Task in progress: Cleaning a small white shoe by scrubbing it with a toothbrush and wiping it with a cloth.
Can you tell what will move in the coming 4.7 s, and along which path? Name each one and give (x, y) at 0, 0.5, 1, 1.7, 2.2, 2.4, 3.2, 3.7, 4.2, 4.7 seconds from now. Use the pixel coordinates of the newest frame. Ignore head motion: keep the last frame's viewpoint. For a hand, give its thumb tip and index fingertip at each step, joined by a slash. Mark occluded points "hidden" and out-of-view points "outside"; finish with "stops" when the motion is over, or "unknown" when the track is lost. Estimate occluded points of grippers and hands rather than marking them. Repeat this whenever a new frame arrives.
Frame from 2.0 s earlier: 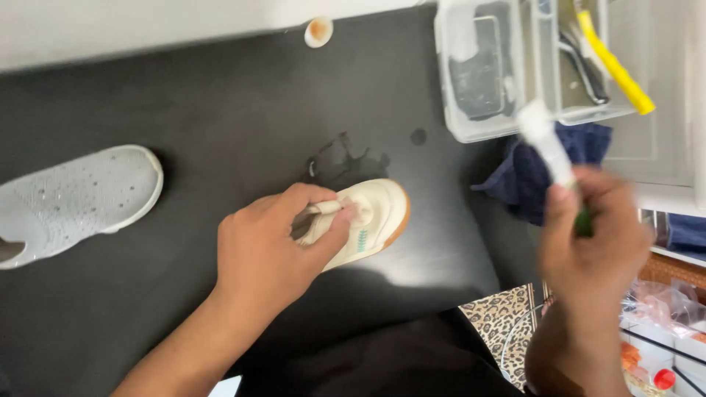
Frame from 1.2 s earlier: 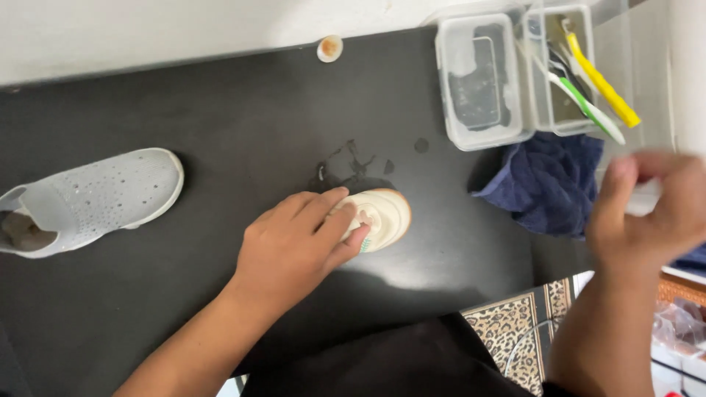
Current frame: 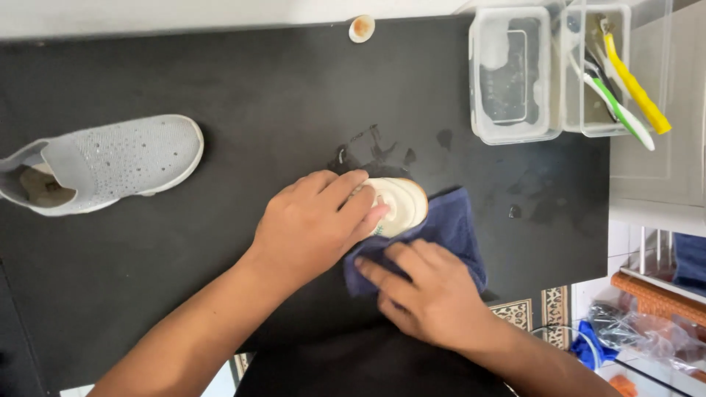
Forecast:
small white shoe with strap: (384, 210) (378, 206) (366, 210) (367, 205) (377, 201) (380, 200) (389, 224) (388, 203) stops
dark blue cloth: (432, 237) (426, 211) (431, 217) (456, 181) (497, 200) (476, 208) (416, 175) (530, 175) (544, 179) (544, 179)
left hand: (381, 198)/(360, 199) (383, 194)/(360, 195) (365, 263)/(337, 230) (353, 192)/(358, 188) (359, 194)/(366, 182) (358, 192)/(364, 180) (384, 234)/(386, 228) (365, 188)/(369, 185) stops
right hand: (376, 283)/(359, 261) (428, 232)/(405, 201) (435, 227)/(415, 202) (455, 192)/(448, 161) (507, 215)/(505, 166) (431, 263)/(446, 224) (414, 183)/(399, 159) (494, 225)/(526, 178) (553, 217)/(557, 191) (576, 169)/(659, 142)

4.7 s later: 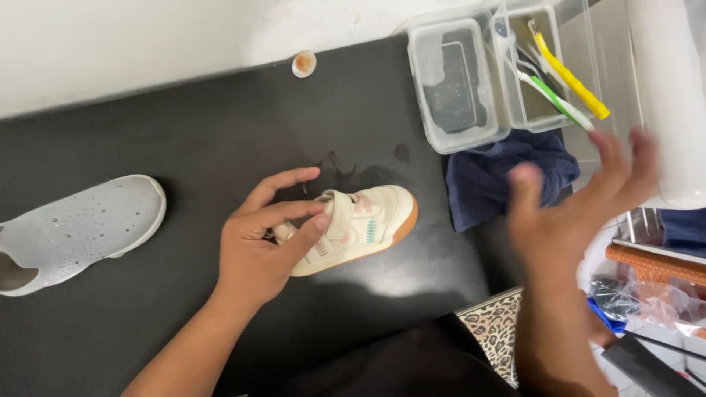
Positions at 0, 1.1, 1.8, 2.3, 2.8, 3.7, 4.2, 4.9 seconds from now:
green and white toothbrush: (550, 95) (576, 137) (497, 144) (509, 156) (510, 158) (423, 247) (419, 238) (405, 244)
left hand: (325, 218)/(327, 211) (357, 251)/(330, 201) (342, 257)/(323, 183) (346, 245)/(343, 209) (349, 247)/(332, 212) (325, 237)/(329, 206) (315, 236)/(330, 208) (351, 249)/(332, 214)
right hand: (522, 168)/(594, 131) (599, 153)/(596, 152) (523, 151)/(515, 152) (522, 164)/(532, 168) (537, 168)/(529, 183) (435, 259)/(442, 258) (430, 249)/(441, 248) (415, 255)/(420, 242)

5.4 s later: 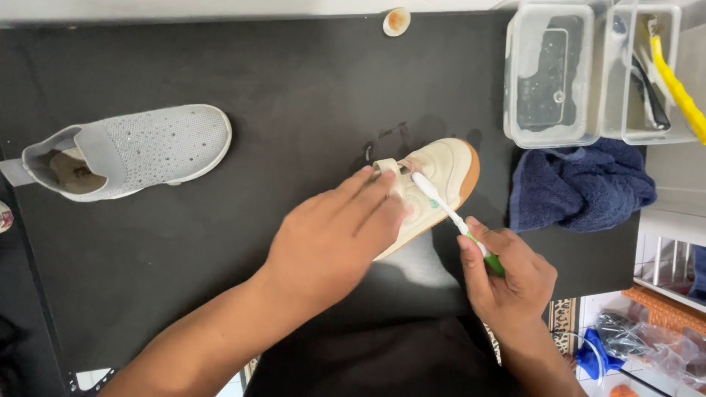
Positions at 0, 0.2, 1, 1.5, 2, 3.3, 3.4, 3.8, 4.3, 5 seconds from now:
small white shoe with strap: (417, 196) (411, 196) (403, 196) (396, 184) (416, 170) (417, 188) stops
green and white toothbrush: (460, 225) (461, 227) (460, 230) (464, 228) (474, 225) (687, 133) (684, 148) (699, 142) (571, 118) (593, 173)
left hand: (389, 209)/(394, 204) (375, 185)/(379, 182) (348, 137)/(354, 148) (379, 224)/(359, 123) (413, 222)/(426, 184) (403, 211)/(393, 146) stops
right hand: (466, 240)/(476, 233) (468, 241)/(477, 235) (467, 246)/(477, 240) (469, 246)/(472, 231) (479, 240)/(478, 226) outside outside/(700, 168) (697, 159)/outside (577, 131)/(578, 116) (600, 189)/(609, 182)

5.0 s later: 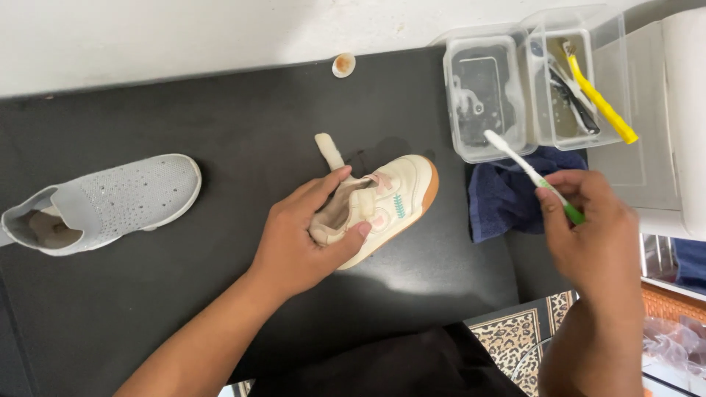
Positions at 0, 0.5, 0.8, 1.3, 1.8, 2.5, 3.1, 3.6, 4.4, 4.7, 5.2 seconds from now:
green and white toothbrush: (537, 179) (449, 231) (437, 245) (425, 235) (413, 265) (426, 250) (446, 229) (432, 226) (443, 245) (453, 229) (450, 227)
left hand: (365, 226)/(350, 171) (373, 228)/(346, 169) (359, 219)/(344, 170) (358, 218)/(343, 169) (347, 210)/(339, 165) (335, 212)/(342, 167) (326, 205)/(336, 164) stops
right hand: (545, 193)/(552, 185) (458, 241)/(458, 233) (444, 256)/(448, 257) (435, 247)/(433, 234) (420, 278)/(419, 272) (432, 258)/(435, 253) (452, 233)/(461, 228) (438, 233)/(441, 221) (446, 247)/(451, 254) (458, 240)/(467, 248) (456, 234)/(460, 227)

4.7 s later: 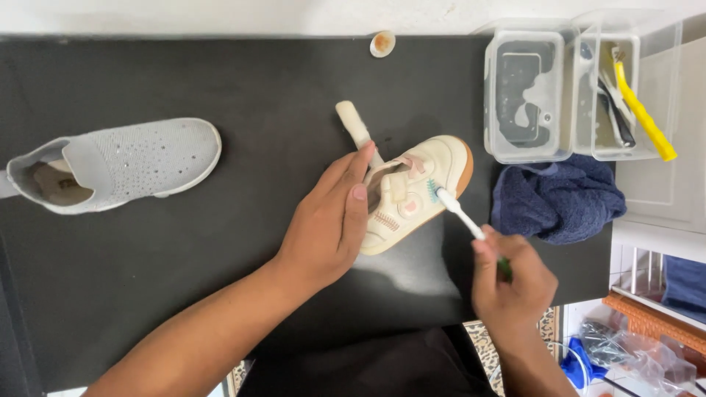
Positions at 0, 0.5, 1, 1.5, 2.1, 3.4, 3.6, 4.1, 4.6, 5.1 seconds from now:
green and white toothbrush: (475, 230) (475, 228) (438, 242) (428, 262) (451, 246) (500, 217) (501, 220) (457, 234) (459, 255) (465, 248)
left hand: (357, 189)/(366, 146) (358, 191)/(367, 148) (359, 191)/(367, 148) (355, 189)/(368, 146) (357, 189)/(368, 146) (408, 244)/(377, 145) (408, 244)/(378, 146) (409, 245)/(380, 148) (406, 242)/(374, 143) (395, 223)/(378, 143)
right hand: (480, 242)/(487, 251) (482, 236)/(486, 229) (444, 250)/(449, 236) (430, 270)/(435, 264) (456, 253)/(460, 251) (501, 229)/(510, 220) (504, 229)/(512, 219) (458, 241)/(466, 226) (456, 270)/(457, 252) (458, 259)/(468, 240)

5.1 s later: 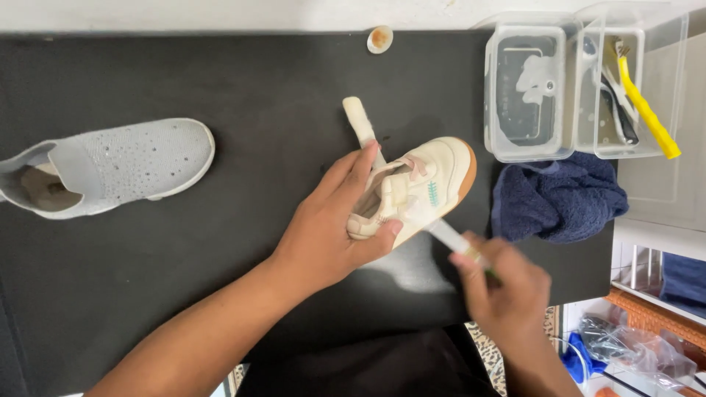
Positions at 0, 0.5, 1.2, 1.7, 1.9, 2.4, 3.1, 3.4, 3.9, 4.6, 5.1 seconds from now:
green and white toothbrush: (464, 248) (460, 248) (495, 223) (493, 225) (484, 221) (466, 211) (486, 225) (487, 223) (466, 235) (472, 243) (469, 242)
left hand: (392, 225)/(374, 143) (390, 224)/(375, 146) (394, 233)/(383, 151) (398, 235)/(385, 196) (395, 230)/(396, 205) (395, 225)/(393, 216) (392, 226)/(410, 180) (390, 226)/(413, 181) (388, 226)/(409, 182) (389, 227)/(409, 184) (386, 223)/(402, 176)
right hand: (457, 259)/(468, 240) (460, 260)/(465, 244) (501, 234)/(504, 223) (498, 240)/(501, 228) (487, 234)/(488, 222) (468, 221)/(474, 212) (481, 234)/(487, 220) (487, 231)/(498, 230) (479, 249)/(471, 231) (481, 255)/(482, 252) (474, 250)/(475, 247)

